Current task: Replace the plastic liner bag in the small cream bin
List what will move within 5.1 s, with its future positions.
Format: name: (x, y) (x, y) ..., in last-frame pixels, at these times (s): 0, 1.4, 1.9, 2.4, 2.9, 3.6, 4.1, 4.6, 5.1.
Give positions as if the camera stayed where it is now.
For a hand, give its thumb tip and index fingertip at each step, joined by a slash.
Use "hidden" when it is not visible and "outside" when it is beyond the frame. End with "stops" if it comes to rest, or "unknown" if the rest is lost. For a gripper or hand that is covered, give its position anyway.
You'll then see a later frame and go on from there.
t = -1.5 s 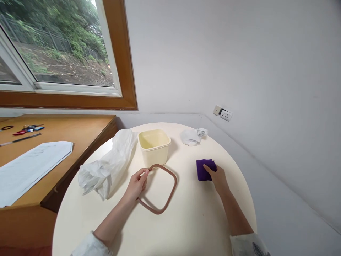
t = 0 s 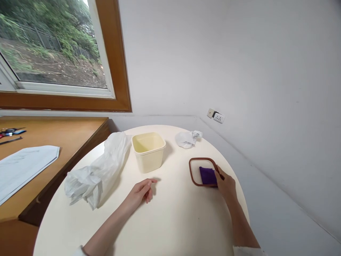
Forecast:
brown bin rim ring: (205, 172) (211, 179) (211, 182) stops
large white plastic liner bag: (100, 171) (100, 171) (100, 171) (121, 187) (122, 195) (106, 192) (104, 210) (151, 185) (166, 125)
left hand: (153, 181)/(158, 183) (150, 184)/(153, 188) (84, 160)/(86, 162) (89, 206)/(99, 192) (102, 220)/(98, 219) (124, 223)/(126, 223) (117, 223)/(127, 190) (93, 211)/(113, 199) (93, 128)/(108, 121)
right hand: (216, 171)/(216, 165) (225, 177)/(223, 178) (207, 183)/(205, 179) (144, 198)/(143, 186) (156, 189)/(159, 190) (137, 222)/(132, 198) (151, 206)/(148, 213) (188, 180)/(186, 184) (208, 122)/(209, 119)

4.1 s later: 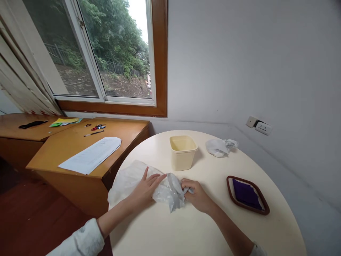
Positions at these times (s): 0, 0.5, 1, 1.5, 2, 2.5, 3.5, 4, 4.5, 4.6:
large white plastic liner bag: (149, 186) (184, 179) (202, 127) (214, 132) (199, 127) (182, 122) (183, 129) (180, 142) (179, 156) (179, 164)
left hand: (157, 198)/(166, 175) (144, 183)/(155, 179) (154, 124)/(162, 121) (184, 136)/(181, 129) (174, 130)/(177, 127) (181, 130)/(181, 122) (179, 114)/(174, 117) (154, 124)/(149, 125) (147, 162)/(152, 157) (145, 170)/(149, 167)
right hand: (185, 193)/(182, 197) (220, 181)/(218, 184) (247, 128)/(248, 125) unknown

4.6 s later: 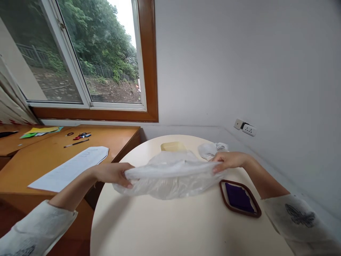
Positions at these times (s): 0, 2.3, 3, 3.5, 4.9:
large white plastic liner bag: (170, 176) (174, 162) (172, 169) (174, 168) (181, 195)
small cream bin: (173, 156) (175, 160) (174, 162) (176, 161) (184, 182)
left hand: (132, 187)/(137, 183) (174, 176)/(162, 152) (160, 169)/(156, 150) (174, 172)/(168, 149) (160, 180)/(161, 158)
right hand: (214, 172)/(214, 176) (179, 169)/(183, 152) (188, 166)/(188, 148) (179, 168)/(177, 159) (208, 186)/(203, 167)

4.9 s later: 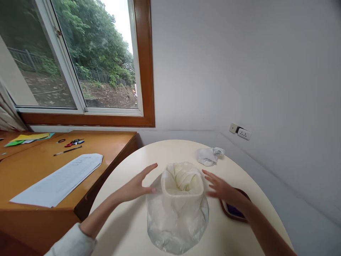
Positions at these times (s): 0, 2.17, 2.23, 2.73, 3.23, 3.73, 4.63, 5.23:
large white plastic liner bag: (178, 205) (176, 189) (176, 190) (179, 191) (180, 191) (180, 192) (177, 199) (174, 199)
small cream bin: (182, 193) (182, 193) (182, 193) (182, 193) (182, 193) (182, 193) (175, 191) (175, 190)
left hand: (156, 189)/(158, 165) (176, 201)/(178, 206) (175, 201)/(178, 205) (173, 200)/(178, 200) (175, 202)/(178, 205) (171, 197)/(177, 197) (188, 198)/(180, 202) (181, 203)/(178, 205)

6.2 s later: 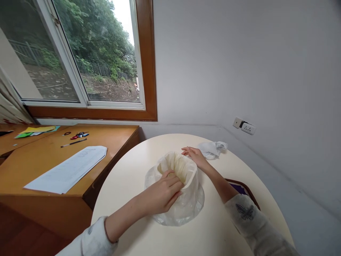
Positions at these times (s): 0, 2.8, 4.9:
left hand: (180, 191)/(179, 197) (179, 192)/(175, 195) (158, 159)/(165, 155)
right hand: (187, 147)/(181, 150) (178, 180)/(178, 180) (212, 161)/(199, 155)

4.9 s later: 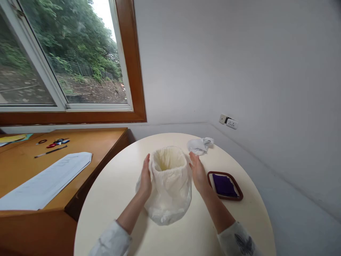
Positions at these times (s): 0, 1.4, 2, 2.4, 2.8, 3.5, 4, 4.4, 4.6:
brown bin rim ring: (225, 186) (172, 169) (171, 150) (169, 154) (168, 158) stops
left hand: (146, 160)/(154, 155) (157, 178)/(158, 168) (156, 150)/(156, 142) (155, 145)/(158, 143) (156, 150)/(159, 149) (155, 152)/(158, 153) (156, 154)/(156, 156) (160, 154)/(157, 147) (159, 159)/(157, 149)
right hand: (198, 157)/(187, 152) (185, 197)/(180, 199) (189, 146)/(184, 137) (187, 153)/(181, 145) (185, 158)/(180, 153) (185, 159)/(180, 155) (185, 159)/(180, 152) (187, 160)/(183, 156) (186, 160)/(181, 152)

